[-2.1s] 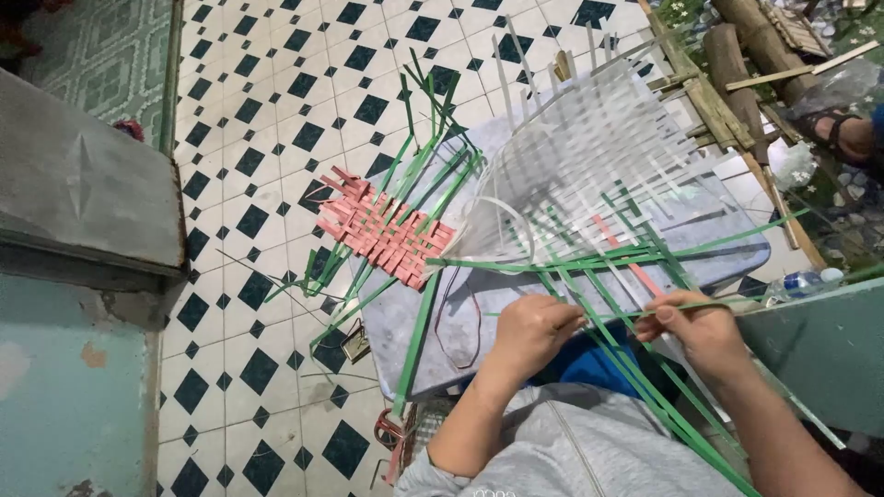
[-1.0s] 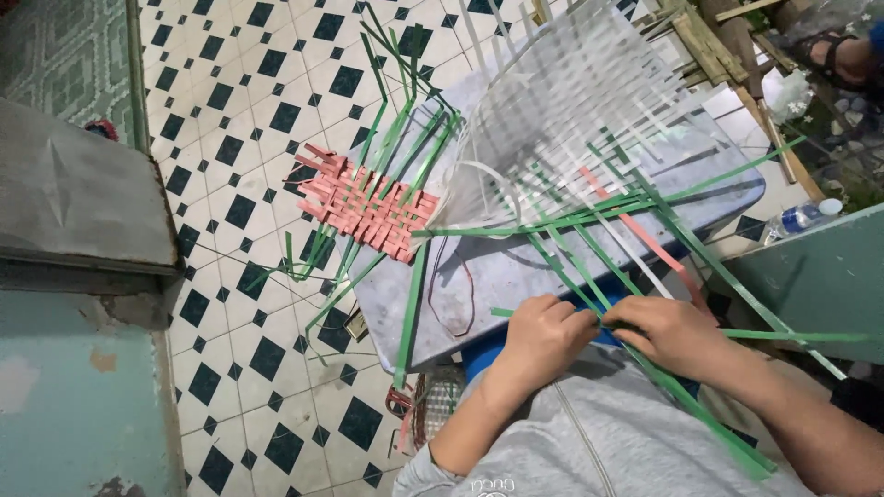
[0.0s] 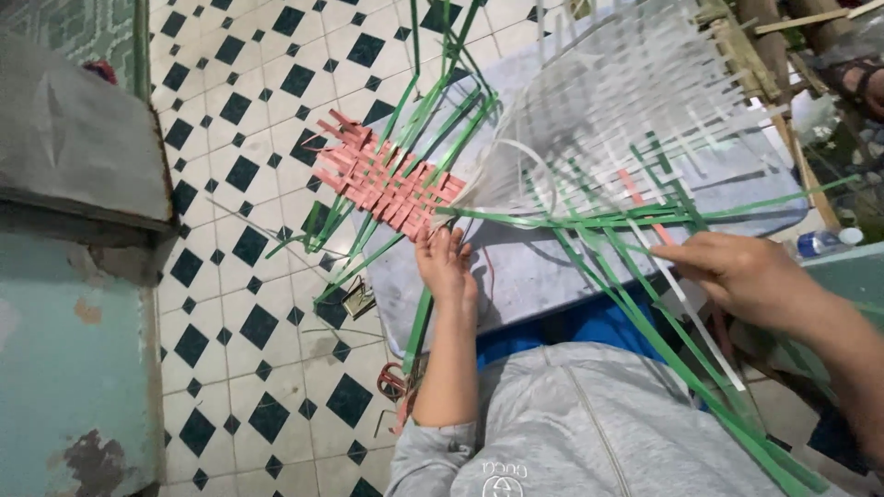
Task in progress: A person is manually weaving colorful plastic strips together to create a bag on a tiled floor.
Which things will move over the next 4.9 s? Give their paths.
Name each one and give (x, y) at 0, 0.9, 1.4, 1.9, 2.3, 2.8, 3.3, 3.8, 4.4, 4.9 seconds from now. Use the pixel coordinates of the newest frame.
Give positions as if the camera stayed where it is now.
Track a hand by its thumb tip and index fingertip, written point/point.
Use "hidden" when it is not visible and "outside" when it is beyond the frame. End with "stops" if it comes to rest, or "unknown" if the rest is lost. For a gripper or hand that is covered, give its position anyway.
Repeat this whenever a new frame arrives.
white woven plastic panel with green strips: (622, 138) (619, 130) (625, 126) (620, 125) (618, 123) (619, 121) (617, 131) (604, 136) (605, 134) (611, 132)
long green plastic strip: (663, 251) (659, 247) (661, 232) (655, 233) (650, 243) (651, 222) (640, 222) (622, 230) stops
left hand: (444, 230)/(423, 227) (435, 208)/(431, 211) (437, 208)/(431, 207) (437, 207)/(433, 211) (440, 210)/(431, 207) (443, 214)/(438, 207) (454, 218)/(451, 213) (452, 233)/(446, 227) (447, 232)/(436, 228) (447, 232)/(436, 227)
right hand: (689, 273)/(652, 248) (566, 227)/(542, 221) (559, 220)/(536, 209) (566, 220)/(537, 209) (554, 226)/(526, 214) (551, 223)/(526, 216) (506, 231)/(482, 219) (497, 231)/(495, 232) (494, 233)/(481, 229) (493, 234)/(484, 229)

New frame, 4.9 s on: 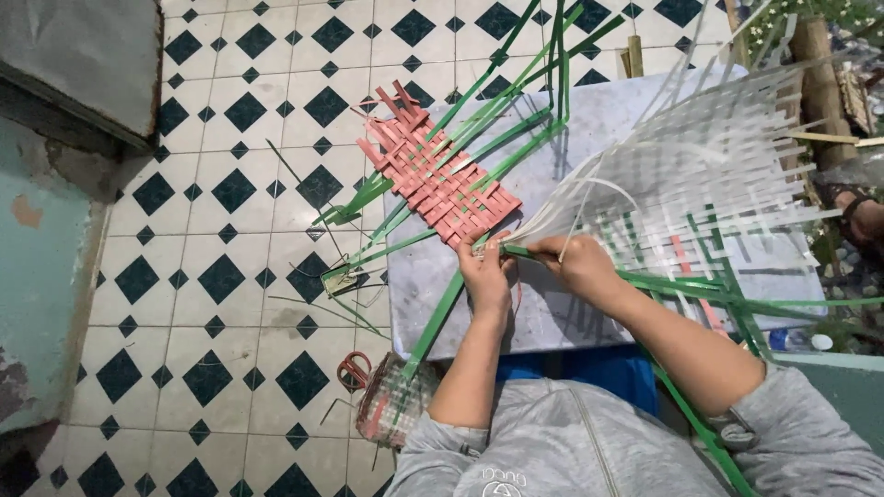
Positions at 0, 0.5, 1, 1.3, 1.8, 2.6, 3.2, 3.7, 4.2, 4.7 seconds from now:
white woven plastic panel with green strips: (677, 191) (676, 192) (678, 195) (682, 199) (684, 203) (668, 213) (663, 227) (658, 237) (650, 245) (658, 242)
long green plastic strip: (677, 287) (674, 292) (679, 287) (680, 292) (679, 297) (668, 307) (669, 340) (657, 320) (653, 352) (652, 326)
left hand: (491, 241)/(479, 232) (491, 240)/(479, 233) (498, 242)/(490, 233) (498, 242)/(495, 233) (493, 244)/(491, 237) (501, 236)/(480, 220) (493, 270)/(523, 246) (483, 268)/(508, 239) (479, 275)/(484, 227) (470, 272)/(488, 229)
right hand: (536, 256)/(528, 249) (530, 256)/(525, 248) (538, 251)/(533, 243) (537, 253)/(532, 249) (525, 257)/(518, 254) (527, 257)/(517, 238) (547, 271)/(541, 261) (537, 279)/(531, 275) (533, 282)/(522, 271) (532, 283)/(518, 277)

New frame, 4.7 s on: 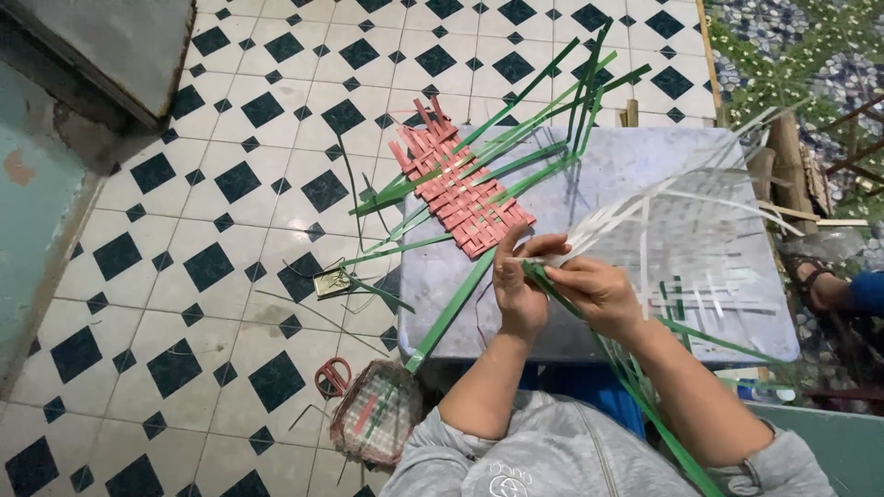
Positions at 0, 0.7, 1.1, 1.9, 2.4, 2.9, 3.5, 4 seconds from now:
white woven plastic panel with green strips: (677, 248) (676, 263) (677, 266) (681, 265) (680, 261) (683, 274) (675, 277) (675, 281)
long green plastic strip: (666, 324) (666, 344) (664, 345) (664, 351) (669, 332) stops
left hand: (500, 262)/(519, 225) (493, 252)/(516, 228) (498, 247)/(506, 229) (517, 246)/(497, 229) (509, 251)/(481, 227) (501, 249)/(488, 229) (479, 250)/(506, 252) (507, 255)/(512, 247)
right hand: (555, 279)/(544, 270) (548, 278)/(537, 265) (539, 285)/(530, 273) (545, 273)/(536, 264) (545, 278)/(538, 274) (531, 274)/(521, 267) (532, 281)/(536, 280) (545, 288)/(543, 288)

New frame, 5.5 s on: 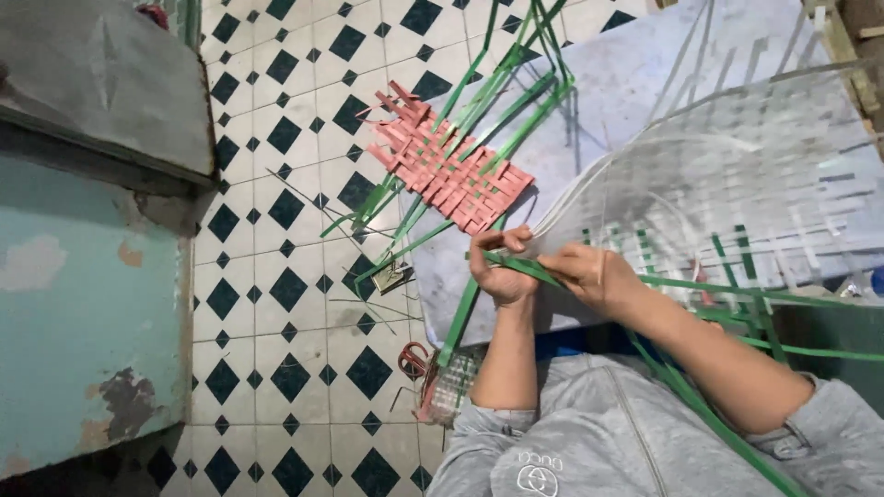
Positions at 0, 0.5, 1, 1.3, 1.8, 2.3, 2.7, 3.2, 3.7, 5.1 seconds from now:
white woven plastic panel with green strips: (698, 214) (703, 201) (702, 202) (702, 200) (710, 197) (697, 205) (719, 195) (723, 182) (718, 182) (713, 197)
long green plastic strip: (684, 284) (683, 268) (683, 277) (686, 278) (701, 315) (710, 323) (724, 306) (720, 299) (730, 304) (716, 305)
left hand: (469, 249)/(496, 235) (464, 252)/(477, 219) (465, 253)/(480, 221) (465, 253)/(484, 232) (445, 248)/(450, 222) (612, 323)/(617, 316) (625, 293)/(619, 288) (628, 298)/(626, 264) (579, 250)/(587, 225) (594, 300)/(598, 297)
right hand: (552, 269)/(539, 263) (553, 266)/(541, 262) (547, 267)/(536, 260) (547, 267)/(537, 260) (657, 293)/(640, 275) (653, 286)/(641, 280) (702, 248)/(693, 241) (760, 264)/(761, 253) (718, 262)/(742, 222) (695, 350)/(657, 321)

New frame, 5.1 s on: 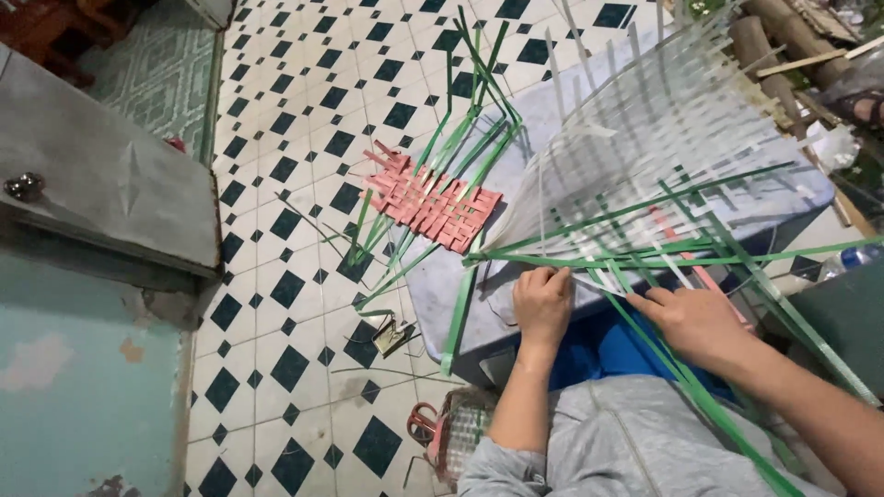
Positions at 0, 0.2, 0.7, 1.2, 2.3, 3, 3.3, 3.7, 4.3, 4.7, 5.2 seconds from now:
long green plastic strip: (670, 262) (672, 263) (679, 272) (680, 268) (655, 270) (682, 276) (674, 272) (677, 260) (682, 259) (686, 253) (693, 259)
left hand: (566, 277)/(569, 273) (565, 277)/(567, 272) (572, 282)/(566, 270) (562, 285)/(561, 281) (579, 290)/(572, 294) (574, 286)/(573, 285) (577, 286)/(574, 285) (575, 283)/(582, 283) (603, 291)/(595, 285) (589, 268)/(590, 250) (587, 263)/(587, 242)
right hand: (670, 314)/(630, 295) (666, 324)/(635, 303) (630, 272)/(637, 287) (653, 309)/(637, 297) (684, 317)/(675, 315) (756, 280)/(742, 291) (734, 271)/(724, 269) (665, 289)/(669, 300) (633, 291)/(626, 290) (617, 276)/(614, 269) (608, 270)/(611, 270)

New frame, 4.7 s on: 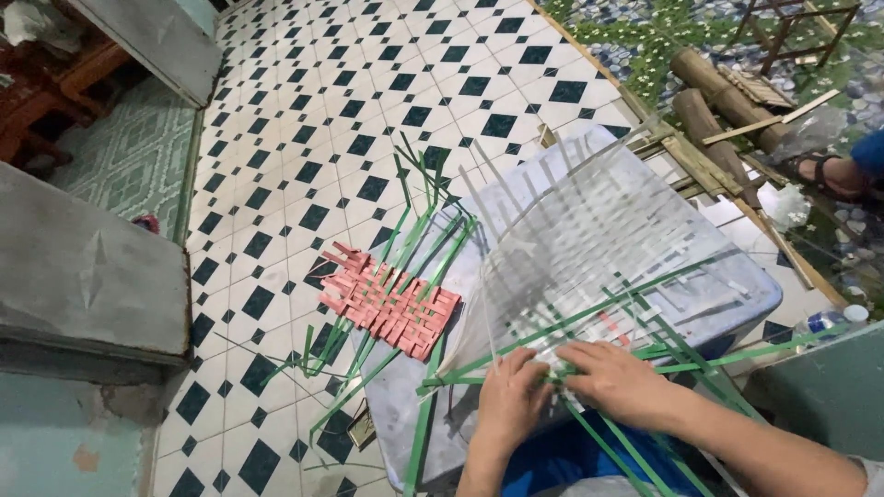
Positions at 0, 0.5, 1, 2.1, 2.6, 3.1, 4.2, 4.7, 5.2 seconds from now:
left hand: (547, 387)/(545, 369) (548, 373)/(546, 349) (547, 371)/(549, 344) stops
right hand: (577, 393)/(574, 385) (567, 389)/(570, 389) (566, 398)/(552, 374) (574, 399)/(574, 396) (574, 401)/(580, 401) (574, 401)/(577, 398) (574, 404)/(578, 404) (571, 402)/(580, 405) (572, 401)/(576, 398)

